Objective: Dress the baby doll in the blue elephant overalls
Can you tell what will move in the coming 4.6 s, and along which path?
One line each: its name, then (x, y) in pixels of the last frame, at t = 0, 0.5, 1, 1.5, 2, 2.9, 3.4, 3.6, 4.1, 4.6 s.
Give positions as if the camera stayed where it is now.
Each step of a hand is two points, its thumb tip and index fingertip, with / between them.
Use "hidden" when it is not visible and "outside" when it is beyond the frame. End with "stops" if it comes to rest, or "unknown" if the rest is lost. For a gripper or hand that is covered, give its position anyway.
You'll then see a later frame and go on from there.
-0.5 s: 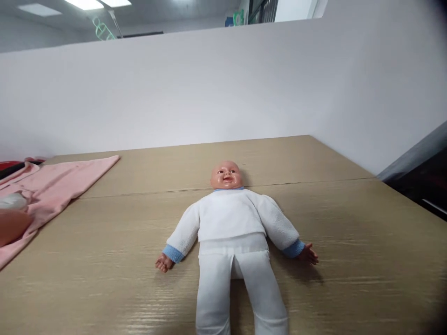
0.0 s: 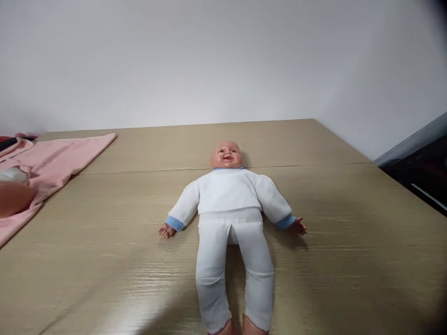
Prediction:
blue elephant overalls: hidden outside outside outside outside (305, 293) (259, 290) (264, 295) (276, 302) (278, 285)

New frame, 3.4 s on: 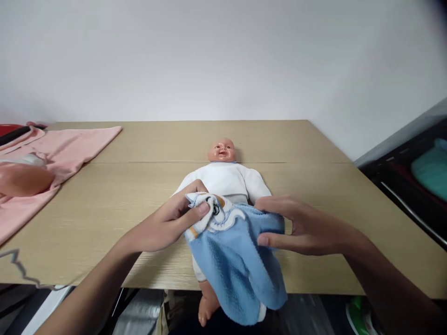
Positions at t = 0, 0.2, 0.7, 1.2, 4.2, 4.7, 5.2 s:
blue elephant overalls: (237, 251) (238, 256) (242, 258) (247, 244) (231, 326) (228, 258) (215, 245)
left hand: (209, 207)/(208, 214) (203, 248)/(205, 218) (224, 228)/(234, 227) (231, 244)/(226, 209) outside (219, 264)/(225, 255) (195, 311)/(219, 266)
right hand: (255, 242)/(270, 232) (271, 238)/(280, 234) (240, 259)/(222, 190) (242, 207)/(251, 184) unknown

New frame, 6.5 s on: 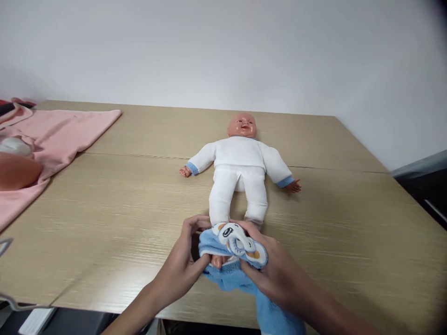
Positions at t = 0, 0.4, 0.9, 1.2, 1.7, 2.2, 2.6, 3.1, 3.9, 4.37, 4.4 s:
blue elephant overalls: (241, 265) (252, 264) (247, 257) (244, 250) (242, 237) (248, 245) (258, 250) (263, 260) (262, 244) (258, 238) (258, 238)
left hand: (209, 245)/(209, 224) (211, 250)/(215, 241) (211, 251)/(211, 243) (208, 239)/(199, 230) (207, 204)/(202, 204) (244, 237)/(240, 198) (259, 239)/(263, 229) (265, 273)/(249, 265) (269, 249)/(262, 250) (274, 259)/(259, 251) (274, 265)/(258, 253)
right hand: (241, 261)/(226, 226) (242, 250)/(238, 244) (249, 250)/(242, 241) (246, 237)/(237, 225) (256, 201)/(250, 205) (258, 228)/(252, 224) (272, 243)/(261, 238) (268, 235)/(261, 238) (275, 249)/(267, 252) (273, 243)/(265, 242) (273, 243)/(266, 243)

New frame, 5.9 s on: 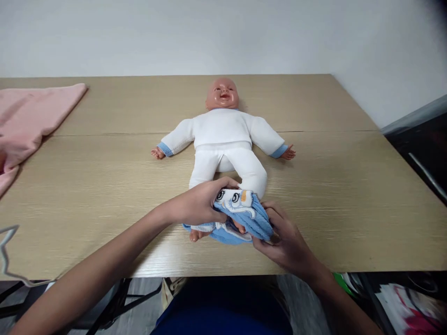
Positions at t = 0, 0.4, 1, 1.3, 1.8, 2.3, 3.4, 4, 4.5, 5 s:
blue elephant overalls: (236, 216) (236, 213) (239, 204) (239, 201) (226, 199) (226, 184) (225, 183) (232, 193) (229, 191) (227, 188)
left hand: (225, 220)/(241, 195) (223, 218)/(239, 196) (239, 220)/(228, 215) (241, 224)/(235, 198) (192, 202)/(190, 200) (203, 169)/(201, 169) (191, 156)/(192, 155) (202, 183)/(204, 171) (201, 168)/(194, 171) (188, 163)/(190, 159)
right hand: (254, 231)/(252, 223) (258, 228)/(257, 226) (263, 212)/(261, 201) (267, 199)/(258, 198) (255, 173)/(255, 174) (248, 153)/(249, 155) (254, 159)/(250, 164) (262, 167)/(262, 169) (255, 161)/(253, 165) (257, 150)/(255, 158)

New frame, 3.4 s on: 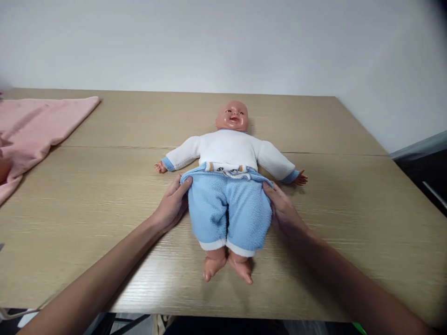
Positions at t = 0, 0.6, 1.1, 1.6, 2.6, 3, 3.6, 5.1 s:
blue elephant overalls: (228, 207) (236, 218) (232, 217) (230, 212) (234, 207) (227, 200) (218, 194) (228, 204)
left hand: (194, 177)/(195, 174) (204, 206)/(207, 192) (204, 191)/(197, 192) (191, 182)/(193, 179) (204, 164)/(200, 173) (183, 155)/(186, 166) (183, 167)/(183, 170) (196, 154)/(191, 156)
right hand: (259, 183)/(255, 186) (268, 191)/(267, 192) (261, 186)/(258, 188) (263, 174)/(260, 182) (250, 165)/(251, 167) (242, 136)/(243, 143) (176, 162)/(177, 163) (203, 147)/(202, 150)

